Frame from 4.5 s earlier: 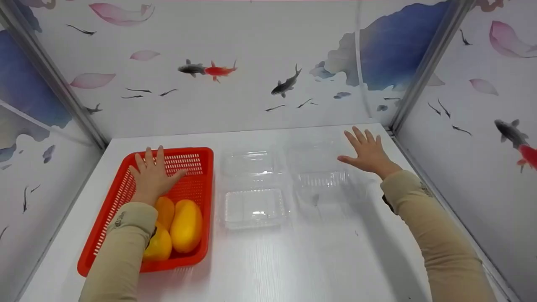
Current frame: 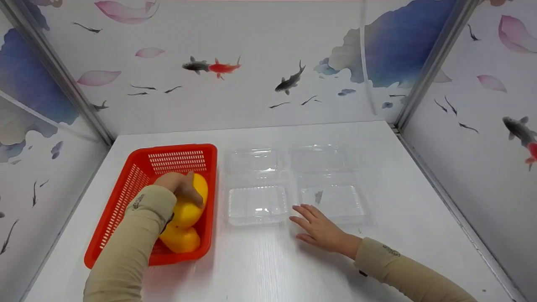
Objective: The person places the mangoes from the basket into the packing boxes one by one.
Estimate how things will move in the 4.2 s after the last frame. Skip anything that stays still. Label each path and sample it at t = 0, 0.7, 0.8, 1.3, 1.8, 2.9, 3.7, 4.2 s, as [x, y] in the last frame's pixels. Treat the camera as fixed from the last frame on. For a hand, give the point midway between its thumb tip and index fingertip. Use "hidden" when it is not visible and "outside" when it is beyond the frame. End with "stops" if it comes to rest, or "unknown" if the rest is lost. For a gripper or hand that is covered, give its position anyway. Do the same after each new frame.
large yellow mango: [190, 201] [209, 179] [215, 177] [249, 182] [267, 190] [270, 196] [266, 199] [264, 199]
left hand: [203, 185] [223, 170] [230, 169] [261, 175] [278, 185] [279, 195] [279, 184] [230, 172]

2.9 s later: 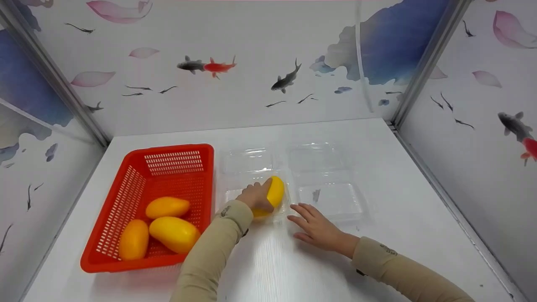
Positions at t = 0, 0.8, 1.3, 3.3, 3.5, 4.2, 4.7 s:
small orange mango: [168, 208] [168, 208] hidden hidden hidden [172, 190] [183, 173]
left hand: [276, 194] [276, 183] [227, 172] unknown

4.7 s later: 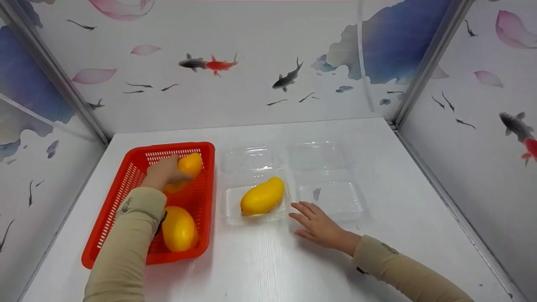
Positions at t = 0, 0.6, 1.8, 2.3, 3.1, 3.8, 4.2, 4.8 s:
small orange mango: [185, 171] [221, 165] [243, 187] [242, 191] [249, 199] stops
left hand: [193, 171] [228, 165] [248, 191] [249, 194] [240, 173] [235, 173] [231, 169] [234, 175]

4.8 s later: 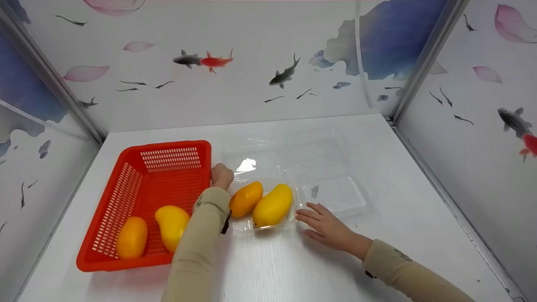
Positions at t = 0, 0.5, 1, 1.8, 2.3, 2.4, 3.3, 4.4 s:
clear plastic clamshell box: [259, 187] [259, 183] [260, 184] [263, 192] [263, 201] stops
left hand: [231, 173] [229, 173] [229, 171] [230, 170] [233, 178] [239, 178] [262, 192] unknown
right hand: [303, 224] [306, 223] [306, 223] [306, 223] [306, 223] [305, 223] [310, 208] [303, 209]

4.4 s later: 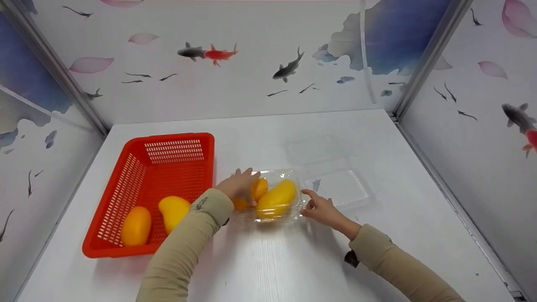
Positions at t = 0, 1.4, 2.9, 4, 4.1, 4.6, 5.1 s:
large yellow mango: [276, 200] [276, 200] [276, 200] [275, 193] [273, 190] [267, 170] [262, 156]
small orange mango: [253, 193] [253, 193] [253, 193] [248, 189] [247, 186] [241, 168] [237, 153]
clear plastic clamshell box: [266, 197] [265, 198] [264, 198] [263, 192] [261, 189] [254, 169] [251, 153]

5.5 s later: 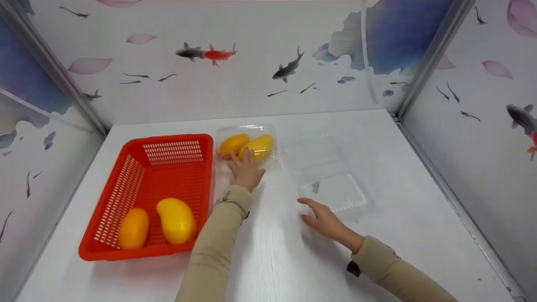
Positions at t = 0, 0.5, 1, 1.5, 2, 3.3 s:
clear plastic clamshell box: [324, 176] [321, 187] [322, 193] [327, 193] [329, 196] [285, 192]
right hand: [303, 207] [299, 224] [295, 232] [318, 235] [366, 195] [332, 206]

